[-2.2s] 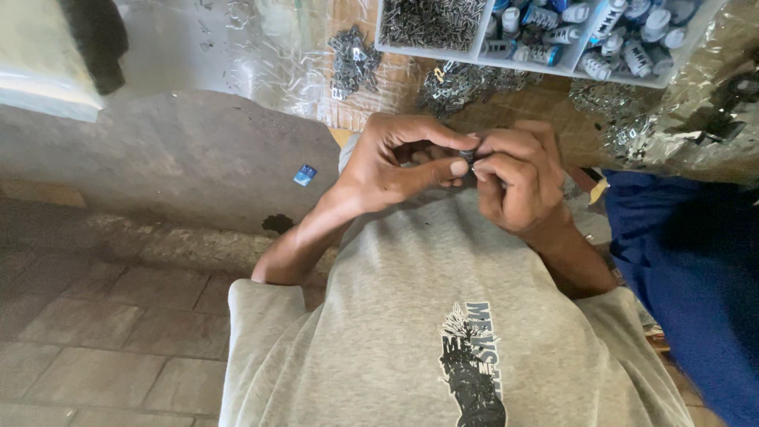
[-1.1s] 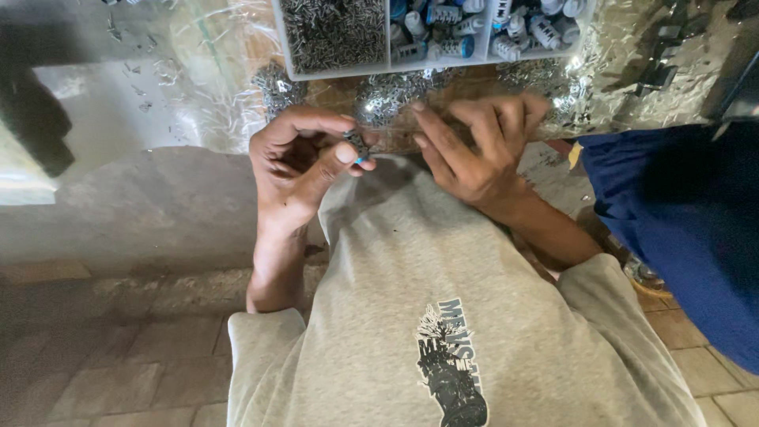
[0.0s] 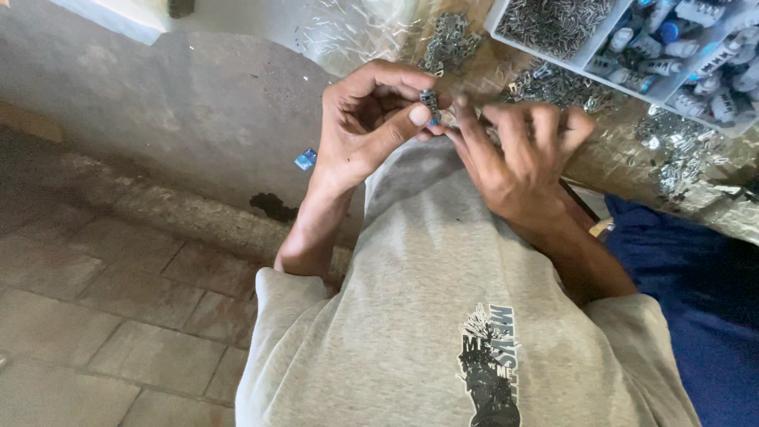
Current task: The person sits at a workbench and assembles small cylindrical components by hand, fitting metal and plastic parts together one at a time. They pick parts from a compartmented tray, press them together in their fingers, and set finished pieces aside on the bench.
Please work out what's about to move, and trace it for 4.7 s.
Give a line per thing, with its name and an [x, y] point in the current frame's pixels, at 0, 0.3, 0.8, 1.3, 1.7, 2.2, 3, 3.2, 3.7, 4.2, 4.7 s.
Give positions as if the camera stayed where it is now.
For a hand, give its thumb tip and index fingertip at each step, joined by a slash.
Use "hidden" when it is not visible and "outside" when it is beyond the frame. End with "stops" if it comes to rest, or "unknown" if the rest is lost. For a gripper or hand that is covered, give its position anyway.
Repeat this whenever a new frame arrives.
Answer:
grey lock cylinder with blue cap: [431, 108] [456, 132] [490, 168] [504, 188] [521, 188] [516, 172] [510, 181] [504, 180] [503, 178] [532, 188] [650, 170]
key with black head: hidden hidden hidden hidden [738, 254] [564, 183] [557, 193] [551, 193] [534, 196] [554, 260] [630, 210]
left hand: [422, 112]/[424, 82] [449, 139]/[458, 108] [501, 175]/[516, 150] [531, 198]/[554, 172] [548, 194]/[570, 169] [536, 176]/[553, 151] [532, 183]/[544, 163] [526, 182]/[539, 162] [524, 182]/[538, 163] [554, 175]/[553, 179] [496, 132]/[500, 130]
right hand: [448, 135]/[468, 103] [478, 148]/[485, 144] [493, 178]/[523, 180] [737, 208]/[749, 199] [756, 258]/[738, 248] [560, 180]/[581, 173] [517, 199]/[581, 177] [511, 197]/[562, 183] [503, 200]/[552, 192] [505, 247]/[553, 233] [595, 199]/[630, 199]

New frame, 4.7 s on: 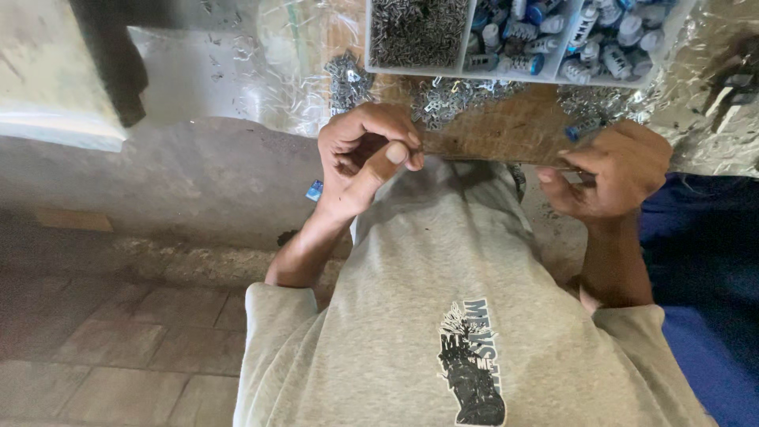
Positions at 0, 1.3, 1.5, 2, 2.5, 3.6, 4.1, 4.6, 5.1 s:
grey lock cylinder with blue cap: [580, 130] hidden hidden [518, 148] [494, 141] [463, 133] [454, 135] [489, 122] [492, 129]
left hand: [400, 147]/[404, 143] [562, 143]/[576, 125] [555, 155]/[565, 136] [509, 164]/[506, 135] [475, 167]/[482, 147] [430, 158]/[446, 135] [437, 141]/[433, 125] [421, 147]/[418, 148] [358, 121]/[349, 101]
right hand: [535, 172]/[574, 161] [709, 147]/[722, 136] [671, 138]/[678, 130] [529, 147]/[531, 129] [498, 143]/[506, 129] [468, 141]/[478, 128] [464, 146]/[464, 137] [503, 127]/[507, 118] [506, 134]/[506, 121]

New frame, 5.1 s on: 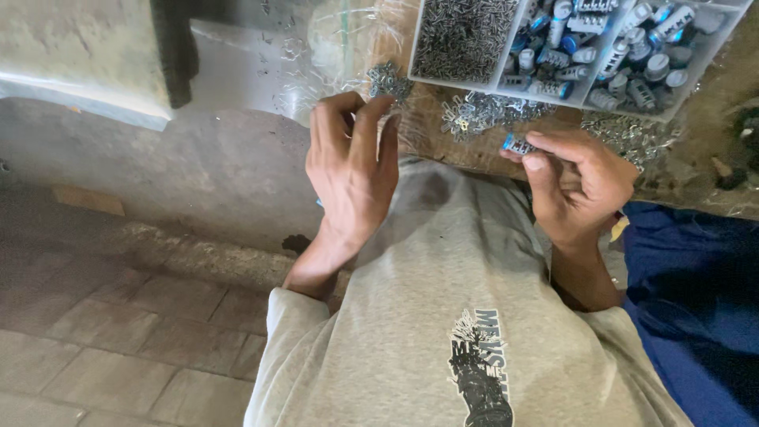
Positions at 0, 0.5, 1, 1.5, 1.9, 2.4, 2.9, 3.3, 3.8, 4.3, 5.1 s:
grey lock cylinder with blue cap: [518, 146] [454, 136] [392, 65] [457, 65] [461, 84] [462, 90] [459, 82] [463, 97] [461, 96] [465, 95] [434, 74]
left hand: [395, 126]/[390, 106] [436, 138]/[447, 112] [383, 70]/[384, 38] [446, 73]/[449, 41] [454, 88]/[458, 53] [455, 94]/[463, 64] [443, 87]/[455, 50] [453, 105]/[455, 72] [454, 106]/[458, 78] [453, 104]/[463, 72] [419, 75]/[423, 53]
right hand: [533, 151]/[533, 139] [451, 135]/[458, 109] [501, 37]/[502, 18] [482, 55]/[493, 57] [473, 70]/[488, 66] [468, 85]/[485, 77] [481, 72]/[491, 70] [474, 80]/[489, 81] [466, 92]/[495, 83] [471, 94]/[491, 84] [484, 51]/[503, 34]

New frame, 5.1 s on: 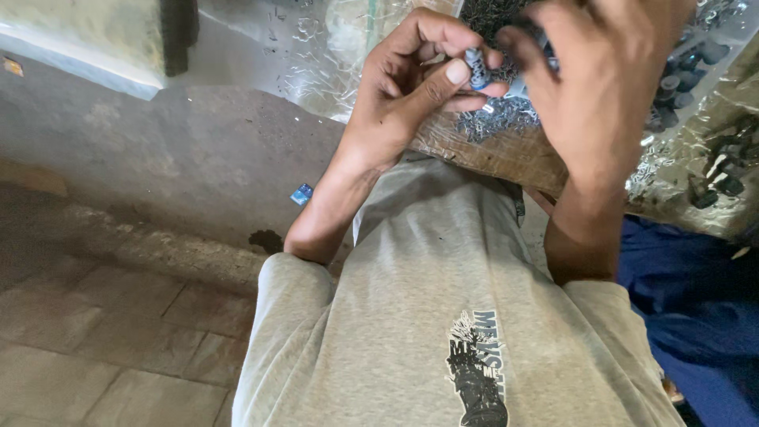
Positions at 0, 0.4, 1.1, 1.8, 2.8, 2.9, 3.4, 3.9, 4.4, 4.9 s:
grey lock cylinder with blue cap: [477, 69] [486, 64] [500, 83] [514, 180] [543, 201] [541, 200] [538, 197] [535, 200] [523, 196] [512, 191]
left hand: [462, 69]/[468, 47] [472, 70]/[478, 42] [485, 85]/[496, 60] [509, 182]/[513, 158] [526, 202]/[545, 182] [528, 204]/[544, 188] [534, 202]/[545, 187] [530, 197]/[544, 183] [517, 223]/[530, 214] [513, 189]/[521, 173]
right hand: [519, 54]/[541, 40] [526, 50]/[537, 50] [597, 88]/[634, 76] [542, 203]/[577, 181] [555, 200]/[591, 213] [551, 202]/[581, 221] [537, 191]/[586, 158] [548, 199]/[569, 202] [526, 219]/[563, 190] [534, 199]/[539, 192]

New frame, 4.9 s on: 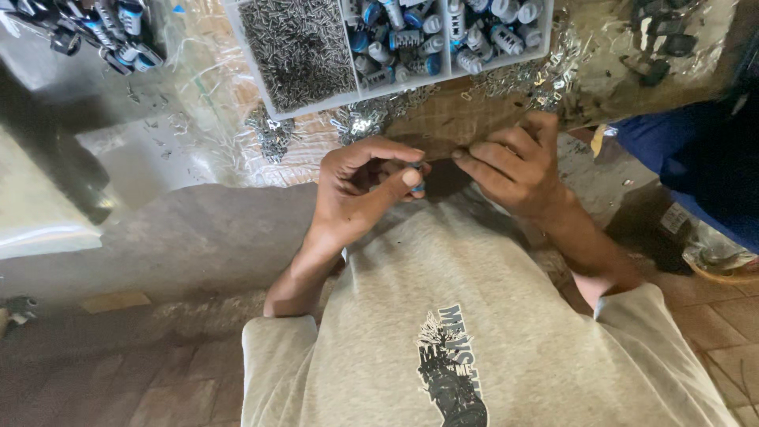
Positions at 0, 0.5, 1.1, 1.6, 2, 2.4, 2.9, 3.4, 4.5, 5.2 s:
grey lock cylinder with blue cap: [415, 179] [435, 174] [416, 179] [401, 183] [403, 177] [382, 180] [401, 184] hidden [280, 166] [333, 173]
left hand: [414, 177]/[416, 157] [426, 177]/[433, 151] [428, 212]/[432, 193] [395, 186]/[400, 163] [404, 190]/[407, 168] [379, 183]/[379, 161] [397, 189]/[399, 165] [395, 218]/[396, 201] [278, 170]/[263, 148] [327, 182]/[326, 152]
right hand: [463, 161]/[458, 156] [452, 168]/[466, 166] [441, 203]/[455, 157] [426, 169]/[426, 173] [401, 193]/[419, 186] [409, 166]/[407, 138] [409, 188]/[419, 184] [410, 211]/[419, 183] [346, 173]/[338, 156] [339, 177]/[344, 179]

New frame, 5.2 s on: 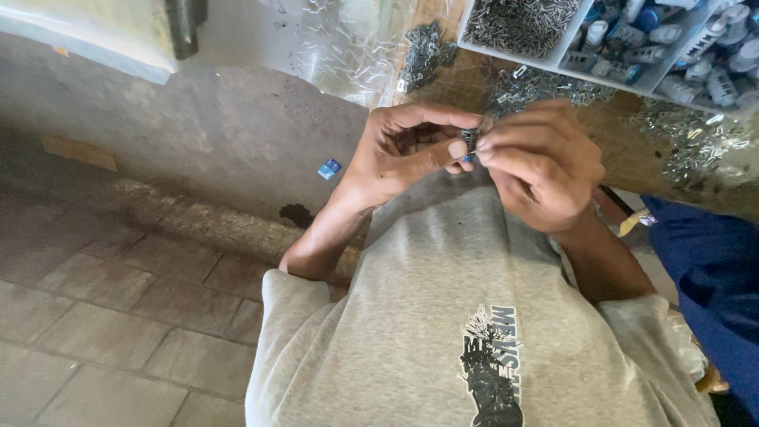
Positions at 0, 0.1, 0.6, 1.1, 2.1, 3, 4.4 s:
grey lock cylinder with blue cap: [467, 144] [468, 144] [444, 141] [473, 161] [540, 182] hidden hidden
left hand: [457, 149]/[470, 119] [463, 150]/[476, 123] [432, 142]/[443, 115] [475, 174]/[459, 149] [523, 195]/[542, 170] [634, 34]/outside [496, 42]/[503, 3]
right hand: [476, 150]/[489, 155] [462, 157]/[483, 164] [440, 168]/[458, 133] outside [538, 226]/[560, 167] outside [553, 16]/[572, 13]

